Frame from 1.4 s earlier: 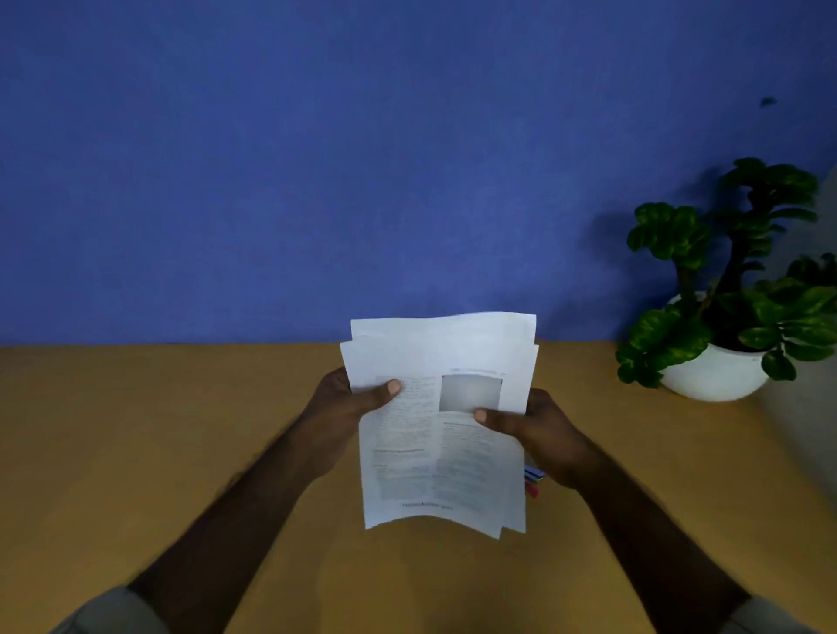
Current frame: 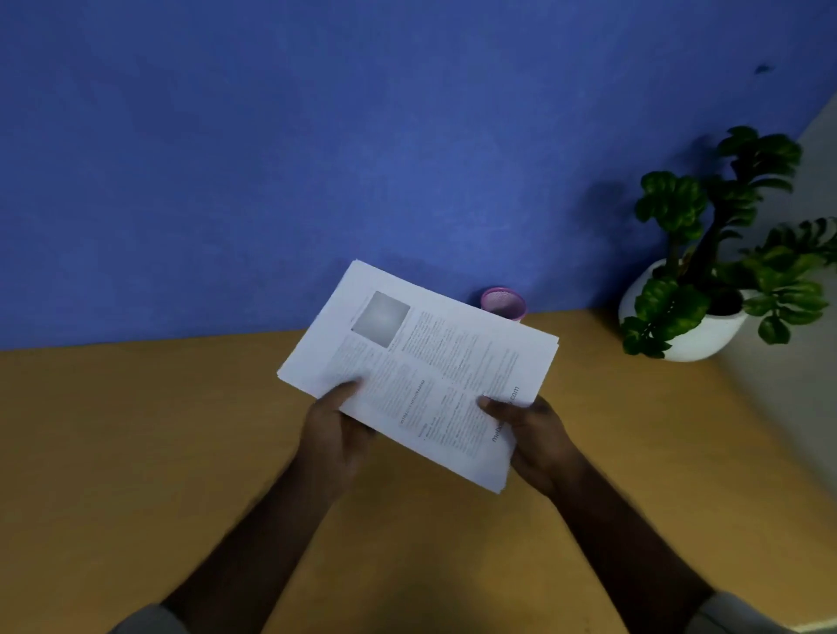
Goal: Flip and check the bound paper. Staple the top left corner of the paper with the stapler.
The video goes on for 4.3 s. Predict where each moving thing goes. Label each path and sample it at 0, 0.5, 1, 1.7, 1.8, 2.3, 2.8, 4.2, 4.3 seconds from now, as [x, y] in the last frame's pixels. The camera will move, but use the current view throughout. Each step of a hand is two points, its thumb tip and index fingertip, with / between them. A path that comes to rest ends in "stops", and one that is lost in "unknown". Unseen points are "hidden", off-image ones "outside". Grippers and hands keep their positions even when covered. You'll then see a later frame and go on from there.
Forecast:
printed paper sheets: [421, 373] [447, 399] [451, 405] [451, 414] [446, 418] [452, 423] [423, 428] [383, 452] [387, 447]
pink and metal stapler: [537, 458] [537, 458] [537, 458] [537, 458] [537, 458] [537, 458] hidden [518, 478] [519, 478]
left hand: [360, 380]/[368, 364] [386, 405]/[387, 392] [396, 454]/[385, 442] [372, 415]/[365, 407] [373, 402]/[372, 398] [367, 335]/[361, 298] [377, 354]/[393, 357] [400, 389]/[398, 392] [403, 387]/[401, 389]
right hand: [480, 408]/[478, 377] [504, 415]/[503, 399] [502, 466]/[503, 449] [511, 420]/[567, 377] [498, 402]/[552, 337] [492, 383]/[482, 372] [471, 412]/[461, 396] [522, 488]/[498, 459] [516, 483]/[501, 463]

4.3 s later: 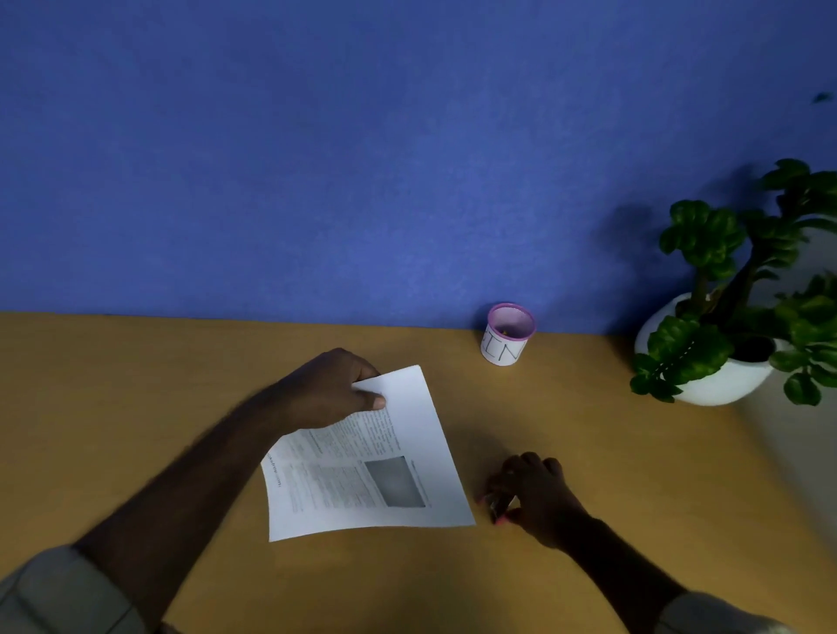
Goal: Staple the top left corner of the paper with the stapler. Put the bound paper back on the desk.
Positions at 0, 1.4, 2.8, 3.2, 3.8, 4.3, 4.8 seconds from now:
printed paper sheets: [362, 460] [416, 429] [412, 412] [416, 404] [450, 386] [436, 398] [416, 405]
pink and metal stapler: [502, 505] [610, 333] [558, 382] [544, 475] [554, 500] stops
left hand: [386, 400]/[385, 401] [473, 342]/[471, 320] [434, 333]/[425, 325] [409, 333]/[410, 335] [403, 335]/[412, 327] [375, 319]/[388, 317] [366, 413]/[372, 404]
right hand: [499, 510]/[487, 486] [553, 364]/[521, 331] [525, 373]/[537, 374] [533, 446]/[550, 455] [544, 386]/[519, 387] [485, 409]/[475, 393] [457, 409]/[456, 396]

